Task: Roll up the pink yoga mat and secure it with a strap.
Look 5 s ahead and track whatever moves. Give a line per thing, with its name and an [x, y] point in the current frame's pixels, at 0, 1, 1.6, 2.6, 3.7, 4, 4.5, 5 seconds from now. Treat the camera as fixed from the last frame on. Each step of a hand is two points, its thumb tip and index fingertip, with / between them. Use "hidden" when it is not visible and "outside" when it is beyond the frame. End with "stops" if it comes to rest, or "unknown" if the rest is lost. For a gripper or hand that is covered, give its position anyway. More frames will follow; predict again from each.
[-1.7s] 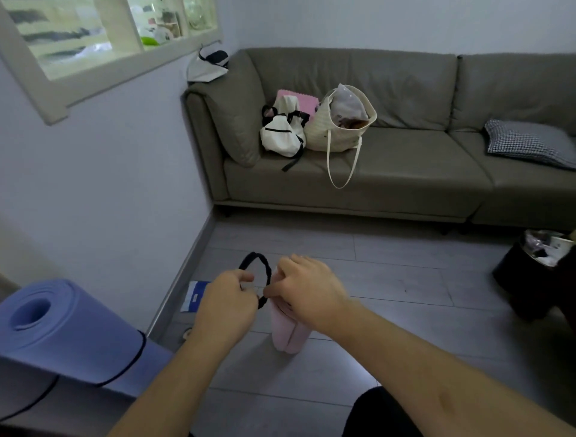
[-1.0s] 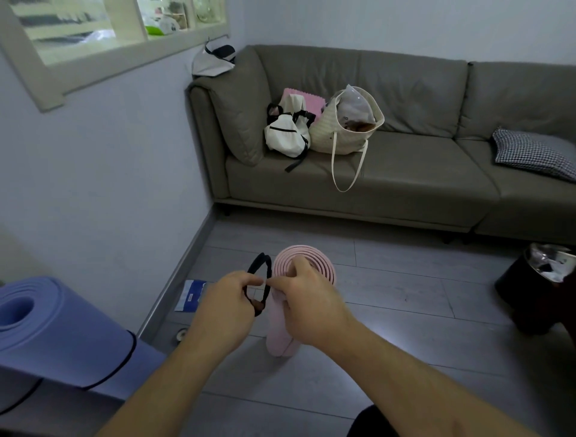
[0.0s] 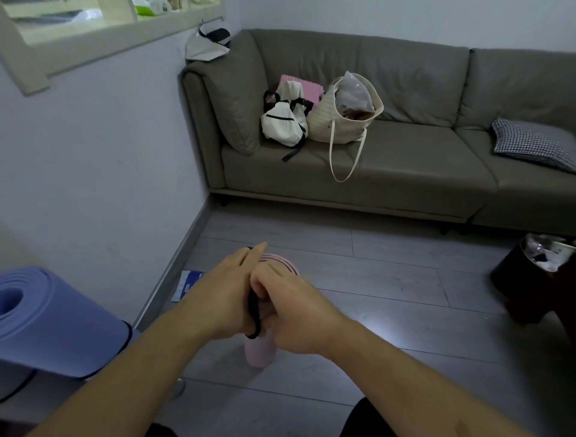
pink yoga mat: [266, 314] [269, 324] [262, 315] [250, 317] [262, 294] [248, 281] [273, 334] [264, 380]
black elastic strap: [253, 305] [264, 305] [278, 307] [241, 320] [260, 309] [253, 283] [279, 288] [272, 301]
left hand: [266, 333]/[265, 238] [271, 329]/[274, 243] [270, 329]/[264, 250] [223, 289]/[233, 286] [261, 320]/[252, 271] [281, 282]/[241, 230] [287, 288]/[255, 204] [284, 259]/[227, 163]
right hand: [266, 321]/[263, 298] [275, 320]/[274, 298] [306, 274]/[299, 286] [248, 330]/[268, 254] [259, 295]/[280, 238] [241, 250]/[274, 204] [310, 248]/[303, 278] [325, 316]/[319, 336]

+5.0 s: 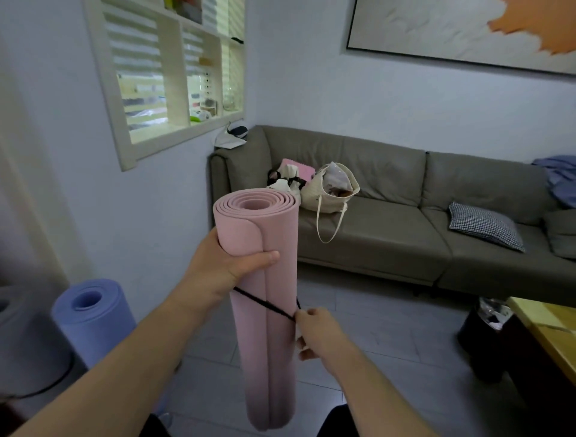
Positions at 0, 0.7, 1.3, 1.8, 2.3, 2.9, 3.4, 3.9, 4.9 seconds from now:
pink yoga mat: [265, 311] [279, 314] [267, 313] [254, 312] [253, 294] [247, 290] [267, 294] [264, 298] [244, 302]
black elastic strap: [266, 305] [278, 297] [274, 320] [270, 304] [258, 283] [254, 304] [271, 311] [267, 319] [247, 337]
left hand: [277, 257]/[257, 222] [244, 242]/[256, 253] [231, 315]/[227, 329] [293, 276]/[245, 242] [267, 246]/[242, 221] [264, 236]/[236, 216] [290, 261]/[263, 225] [241, 282]/[237, 300] [275, 307]/[236, 245]
right hand: [297, 316]/[294, 329] [267, 266]/[301, 216] [267, 266]/[294, 217] [264, 231]/[285, 213] [286, 265]/[284, 282] [290, 332]/[291, 334] [248, 233]/[301, 191] [254, 255]/[293, 206] [232, 287]/[275, 229]

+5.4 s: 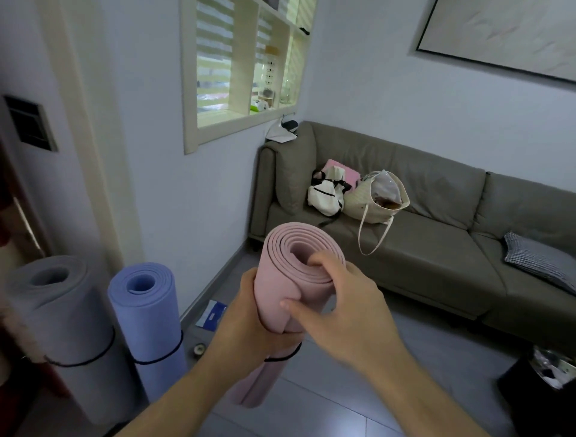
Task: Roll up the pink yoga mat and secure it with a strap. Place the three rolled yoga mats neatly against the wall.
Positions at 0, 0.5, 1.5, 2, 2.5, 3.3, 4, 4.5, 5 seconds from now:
pink yoga mat: [281, 315] [264, 275] [255, 210] [259, 223] [255, 216] stops
black elastic strap: [284, 358] [269, 285] [256, 220] [258, 230] [255, 223] [255, 218] stops
grey yoga mat: [76, 341] [76, 341] [76, 341] [76, 341] [76, 341] [76, 341] [76, 341] [52, 339] [105, 296]
left hand: [305, 339]/[273, 266] [266, 284]/[246, 247] [258, 190]/[263, 168] [260, 197]/[261, 180] [259, 197]/[259, 177] [226, 194]/[232, 191] outside outside [66, 258]/[60, 219]
right hand: [284, 312]/[302, 260] [251, 279]/[256, 248] [259, 183]/[260, 172] [261, 192]/[260, 182] [257, 192]/[259, 175] [226, 234]/[215, 229] [114, 364]/[105, 322] [63, 323]/[21, 271] [92, 269]/[87, 242]

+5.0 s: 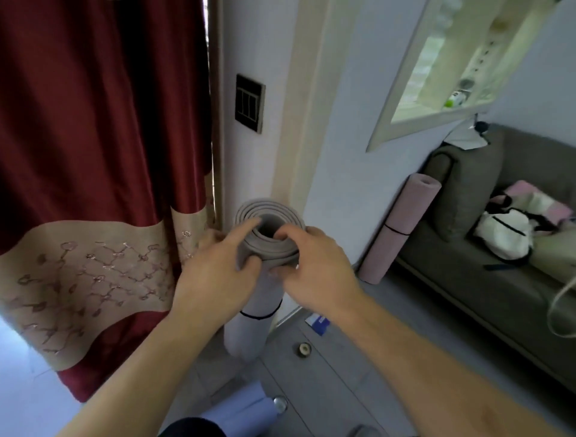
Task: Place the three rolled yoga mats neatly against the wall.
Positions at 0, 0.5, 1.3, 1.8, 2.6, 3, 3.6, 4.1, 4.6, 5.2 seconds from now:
blue yoga mat: [239, 413] [239, 413] [239, 413] [239, 413] [239, 413] [239, 413] [239, 413] [165, 404] [267, 292] [508, 229]
grey yoga mat: [259, 284] [369, 262] [384, 231] [381, 246] [377, 251] [389, 246] [389, 246] [389, 246] [389, 246] [394, 244]
left hand: [255, 254]/[259, 210] [437, 205]/[445, 171] [413, 191]/[418, 169] [413, 202]/[415, 184] [409, 218]/[418, 192] [367, 222]/[375, 215] [169, 331]/[179, 320] [173, 320]/[183, 306] [291, 296]/[274, 236] [461, 249]/[445, 199]
right hand: [270, 270]/[272, 239] [447, 226]/[453, 201] [429, 194]/[427, 181] [429, 204]/[424, 193] [429, 218]/[427, 197] [391, 232]/[382, 208] [226, 383]/[211, 353] [232, 417]/[219, 386] [295, 267]/[274, 241] [479, 205]/[509, 172]

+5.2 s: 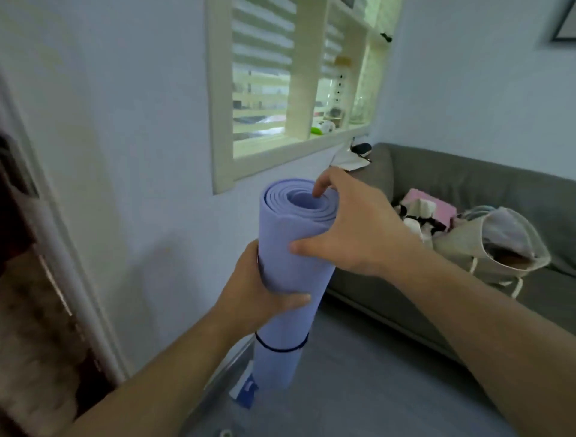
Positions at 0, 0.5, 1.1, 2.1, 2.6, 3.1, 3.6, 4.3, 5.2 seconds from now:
blue yoga mat: [290, 284] [289, 272] [283, 275] [277, 292] [280, 291] [286, 289] stops
grey yoga mat: [315, 273] [316, 271] [311, 269] [307, 264] [302, 268] stops
round patterned tin lid: outside outside outside outside outside outside outside outside [298, 362]
small round candle tin: [225, 433] [225, 433] [225, 433] [225, 433] [225, 433] [225, 433] [225, 433] outside [287, 367]
left hand: [309, 294]/[282, 237] [305, 260]/[283, 223] [297, 251]/[280, 219] [294, 261]/[273, 239] [283, 267]/[262, 249] [235, 325]/[239, 322] [220, 350]/[225, 345] outside/[234, 436] [302, 379]/[301, 352]
right hand: [292, 244]/[318, 199] [328, 234]/[321, 215] [308, 221]/[308, 215] [311, 246]/[313, 216] [314, 239]/[313, 231] [271, 344]/[266, 338] outside outside/[263, 433] [295, 375]/[293, 345]

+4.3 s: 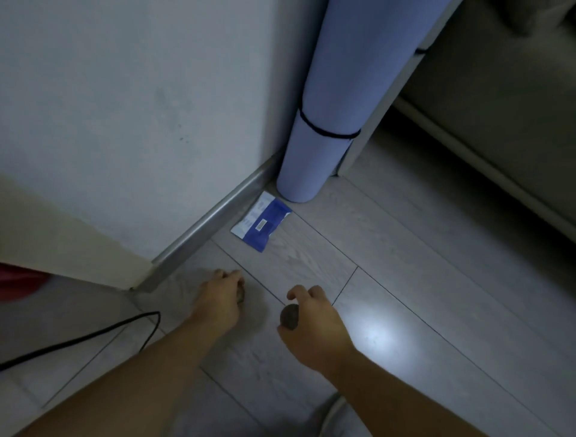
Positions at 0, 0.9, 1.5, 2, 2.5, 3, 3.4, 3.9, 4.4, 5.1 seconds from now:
round patterned tin lid: [290, 316] hidden hidden hidden hidden [293, 202] [209, 212] [227, 227] hidden hidden
small round candle tin: [239, 293] outside outside outside [411, 228] [273, 224] [212, 226] [223, 238] [423, 199] hidden
blue and white packet: [261, 221] [261, 221] [261, 221] [261, 221] [261, 221] [261, 221] [261, 221] [264, 220] [402, 183] hidden
left hand: [236, 307]/[242, 284] outside outside [536, 236]/[495, 149] [390, 182]/[415, 200] [279, 210]/[284, 210] [217, 212]/[223, 218] [226, 227]/[228, 229] [433, 164]/[396, 186] unknown
right hand: [278, 325]/[288, 293] outside [528, 262]/outside [555, 204]/[526, 187] [414, 188]/[376, 201] [321, 255]/[314, 263] [260, 274]/[257, 261] [260, 250]/[259, 240] [477, 198]/[476, 174] unknown

